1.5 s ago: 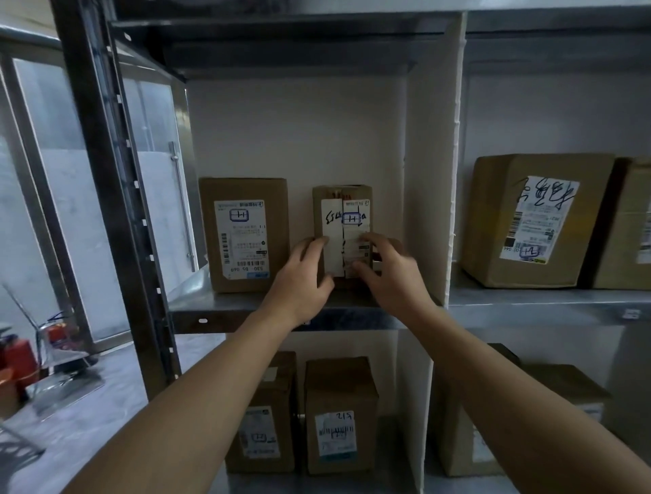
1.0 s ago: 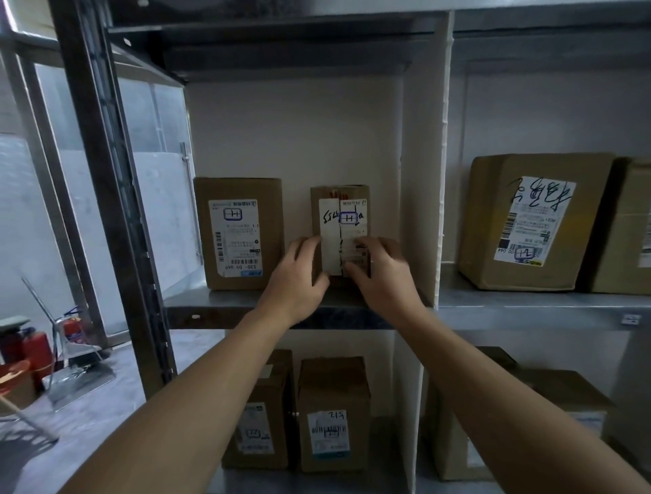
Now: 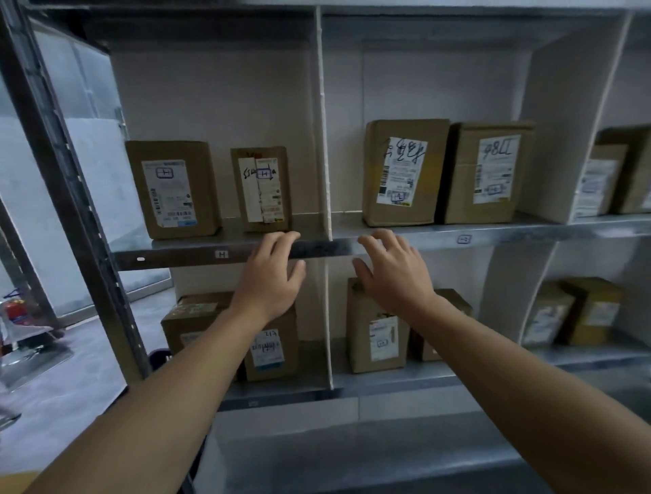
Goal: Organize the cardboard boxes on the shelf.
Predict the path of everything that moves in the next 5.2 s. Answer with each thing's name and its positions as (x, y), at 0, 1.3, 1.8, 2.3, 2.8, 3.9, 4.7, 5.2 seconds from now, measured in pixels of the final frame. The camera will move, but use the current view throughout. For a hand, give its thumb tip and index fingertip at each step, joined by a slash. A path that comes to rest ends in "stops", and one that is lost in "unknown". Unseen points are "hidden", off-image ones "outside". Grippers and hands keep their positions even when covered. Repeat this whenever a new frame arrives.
large cardboard box with yellow tape: (405, 172) (380, 172) (378, 174) (367, 175) stops
left hand: (303, 257)/(298, 231) (376, 209)/(363, 186) (376, 211)/(362, 188) (430, 215)/(423, 195) (464, 202)/(457, 179) (480, 200)/(469, 177) (492, 211)/(483, 190) (582, 232)/(565, 210)
right hand: (354, 259)/(359, 239) (406, 201)/(408, 185) (406, 207)/(408, 190) (475, 216)/(478, 206) (507, 200)/(509, 185) (510, 193)/(507, 180) (529, 214)/(524, 202) (624, 235)/(617, 217)

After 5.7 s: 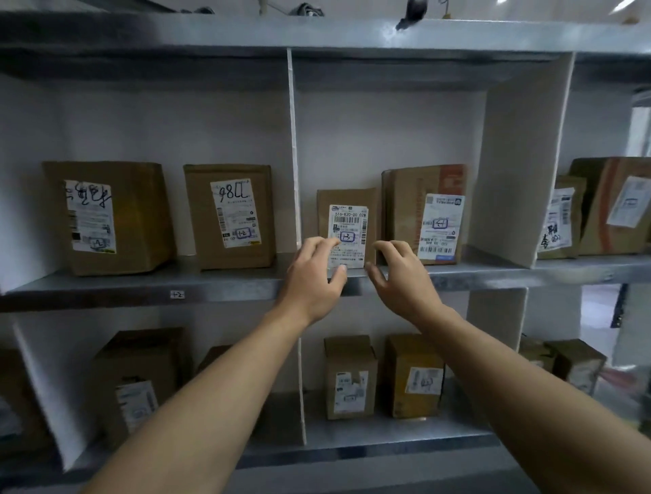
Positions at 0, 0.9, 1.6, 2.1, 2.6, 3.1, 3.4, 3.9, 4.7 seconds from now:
small cardboard box with long white label: (347, 228) (343, 226) (333, 229) stops
cardboard box with red tape: (425, 215) (425, 215) (425, 215) (425, 215) (423, 213) (441, 212) stops
left hand: (343, 263)/(337, 237) (341, 256)/(330, 229) (357, 256)/(350, 232) (414, 249)/(405, 226) (411, 250)/(405, 226) (434, 247)/(425, 225) (431, 245)/(422, 225) (432, 249)/(422, 227) (518, 279)/(507, 262)
right hand: (367, 263)/(373, 244) (358, 250)/(360, 228) (391, 255)/(390, 237) (456, 260)/(459, 246) (452, 251)/(453, 235) (467, 245)/(468, 229) (467, 245)/(466, 231) (465, 246)/(466, 233) (567, 291)/(564, 278)

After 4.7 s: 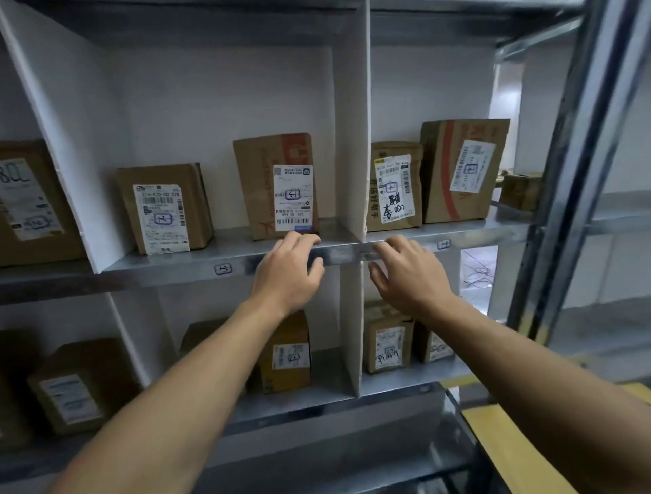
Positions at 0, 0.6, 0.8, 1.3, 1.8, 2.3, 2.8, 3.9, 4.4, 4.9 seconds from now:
left hand: (320, 255)/(318, 238) (415, 225)/(411, 201) (406, 223)/(395, 196) (398, 222)/(381, 200) (403, 215)/(389, 192) (450, 213)/(440, 189) (451, 212)/(440, 188) (431, 242)/(430, 223) (298, 361)/(291, 336) outside
right hand: (371, 264)/(377, 250) (439, 227)/(442, 214) (425, 214)/(425, 202) (412, 209)/(411, 196) (423, 205)/(420, 195) (481, 204)/(485, 190) (481, 202)/(483, 191) (461, 244)/(462, 231) (339, 352)/(340, 333) outside

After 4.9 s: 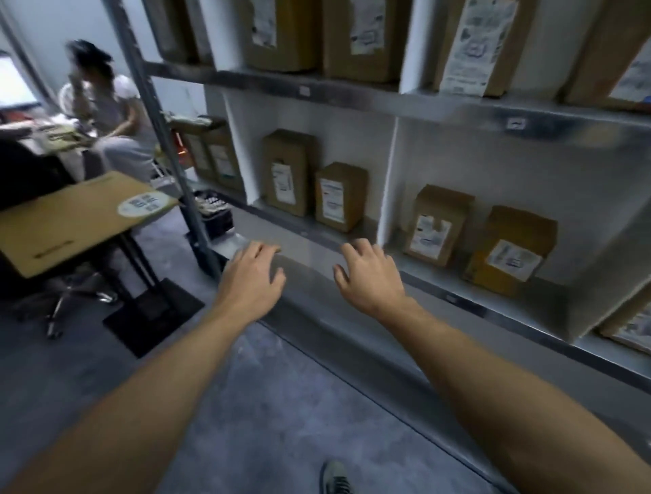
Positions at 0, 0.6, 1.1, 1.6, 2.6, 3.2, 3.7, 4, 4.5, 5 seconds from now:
cardboard box with 705 sticker: (193, 148) (193, 148) (193, 148) (193, 148) (207, 140) stops
cardboard box with blue-edged 213 label: (224, 158) (224, 158) (224, 158) (224, 158) (224, 158) (224, 158) (224, 158) (230, 147) (236, 150) (237, 149)
left hand: (279, 268)/(276, 249) (182, 209)/(180, 199) (137, 181)/(137, 172) (161, 141)/(164, 134) (190, 131)/(193, 119) (192, 133)/(195, 119) (199, 127)/(205, 117) (213, 137)/(219, 129) (219, 142)/(226, 132) (221, 143)/(228, 132)
right hand: (334, 264)/(342, 250) (223, 193)/(227, 186) (175, 171)/(182, 167) (185, 139)/(193, 137) (207, 128)/(215, 125) (209, 127)/(217, 124) (215, 130)/(225, 125) (226, 142)/(239, 136) (235, 142)/(246, 138) (237, 142)/(249, 138)

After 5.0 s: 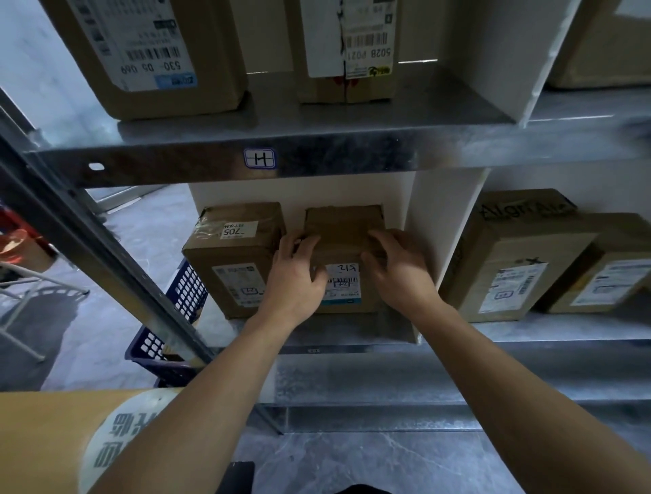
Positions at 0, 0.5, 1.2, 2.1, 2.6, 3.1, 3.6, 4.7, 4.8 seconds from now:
tall cardboard box printed Alan'Ala: (517, 256) (517, 256) (517, 256) (512, 256) (505, 253) (497, 248) stops
left hand: (324, 269)/(317, 237) (312, 279)/(307, 255) (379, 350)/(373, 316) (512, 254)/(504, 219) (494, 242)/(493, 213) (483, 238)/(484, 210) (485, 246)/(475, 217) (493, 243)/(473, 216) (494, 241)/(473, 216)
right hand: (365, 254)/(370, 232) (354, 284)/(355, 262) (444, 356)/(446, 321) (560, 248)/(560, 210) (555, 243)/(551, 214) (542, 241)/(543, 214) (543, 247)/(545, 217) (557, 237)/(564, 206) (559, 232)/(564, 204)

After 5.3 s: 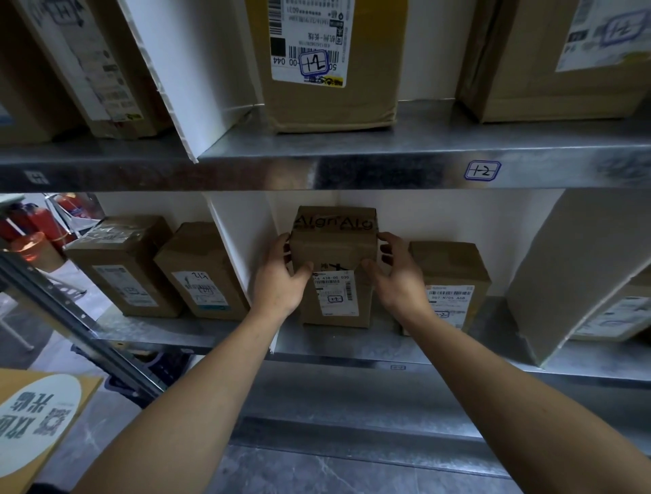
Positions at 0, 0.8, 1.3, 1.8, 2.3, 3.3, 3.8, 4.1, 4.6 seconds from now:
small brown box with square white label: (449, 285) (449, 285) (443, 288) (464, 283) (465, 287) stops
small cardboard box with torn label: hidden (634, 295) (634, 295) (634, 295) (634, 295) (634, 295) (634, 295) (635, 290) (607, 289)
left hand: (311, 262)/(298, 236) (390, 310)/(389, 277) (430, 286)/(421, 258) (451, 281)/(441, 257) (452, 285)/(442, 260) (514, 374)/(504, 339) outside outside (634, 289)/(613, 266)
right hand: (366, 258)/(380, 232) (453, 322)/(461, 294) (474, 286)/(476, 260) (491, 285)/(491, 265) (493, 287)/(492, 266) (586, 398)/(593, 363) outside outside outside

